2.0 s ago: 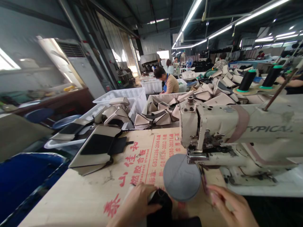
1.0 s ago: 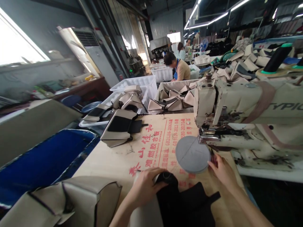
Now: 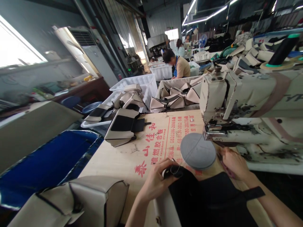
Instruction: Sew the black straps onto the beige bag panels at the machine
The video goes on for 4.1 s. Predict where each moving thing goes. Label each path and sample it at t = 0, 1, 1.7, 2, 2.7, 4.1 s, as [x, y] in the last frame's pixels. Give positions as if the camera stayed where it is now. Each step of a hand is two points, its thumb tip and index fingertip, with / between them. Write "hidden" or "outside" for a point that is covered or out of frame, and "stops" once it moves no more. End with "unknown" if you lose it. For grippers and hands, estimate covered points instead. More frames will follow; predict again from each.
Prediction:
beige and black bag: [194, 201] [192, 200] [201, 206] [216, 212] [231, 215] [234, 213]
pink thread snips: [228, 170] [189, 168] [197, 164] [215, 167] [225, 175] [236, 172]
left hand: [179, 176]/[180, 170] [172, 180]/[174, 175] [182, 175]/[182, 170] [195, 178]/[196, 172] [206, 181]/[205, 176] [210, 178]/[208, 173]
right hand: [226, 157]/[226, 153] [190, 165]/[194, 172] [190, 171]/[193, 173] [205, 171]/[217, 178] [229, 183]/[230, 179] [227, 176]/[223, 172]

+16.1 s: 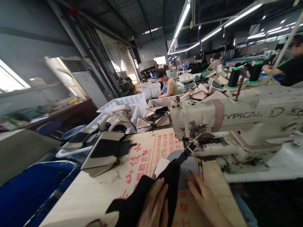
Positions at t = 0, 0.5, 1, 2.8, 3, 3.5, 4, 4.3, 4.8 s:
beige and black bag with buckle strap: [149, 199] [124, 200] [130, 213] [178, 196] [176, 199] [176, 199] [177, 204] [170, 208] [171, 200]
left hand: [164, 206]/[167, 186] [147, 178]/[149, 167] [124, 191]/[131, 181] unknown

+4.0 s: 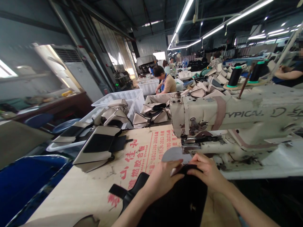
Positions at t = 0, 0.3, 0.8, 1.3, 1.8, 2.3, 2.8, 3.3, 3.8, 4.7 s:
beige and black bag with buckle strap: [173, 202] [166, 206] [168, 197] [166, 200] [162, 204] [158, 198] [168, 193] [171, 189] [169, 196] [161, 194]
left hand: [184, 175]/[186, 165] [185, 185]/[188, 178] [188, 164]/[181, 176] [186, 162]/[182, 170] [178, 171]/[183, 166] [171, 166]/[176, 162] [170, 171]/[181, 161] [176, 161]/[181, 162] [177, 161]/[180, 162] [169, 167]/[165, 173]
right hand: [188, 172]/[187, 170] [192, 182]/[186, 177] [191, 176]/[195, 181] [191, 171]/[190, 170] [185, 167]/[185, 168] [181, 162]/[178, 163] [184, 162]/[183, 164] [183, 161]/[181, 162] [184, 162]/[181, 158] [185, 159]/[185, 165]

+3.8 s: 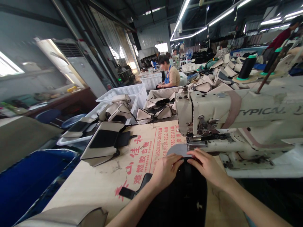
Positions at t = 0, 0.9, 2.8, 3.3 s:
beige and black bag with buckle strap: [175, 197] [167, 194] hidden [156, 172]
left hand: [182, 161]/[186, 161] [174, 166]/[170, 172] unknown
right hand: [190, 161]/[187, 157] [191, 158]/[191, 164] unknown

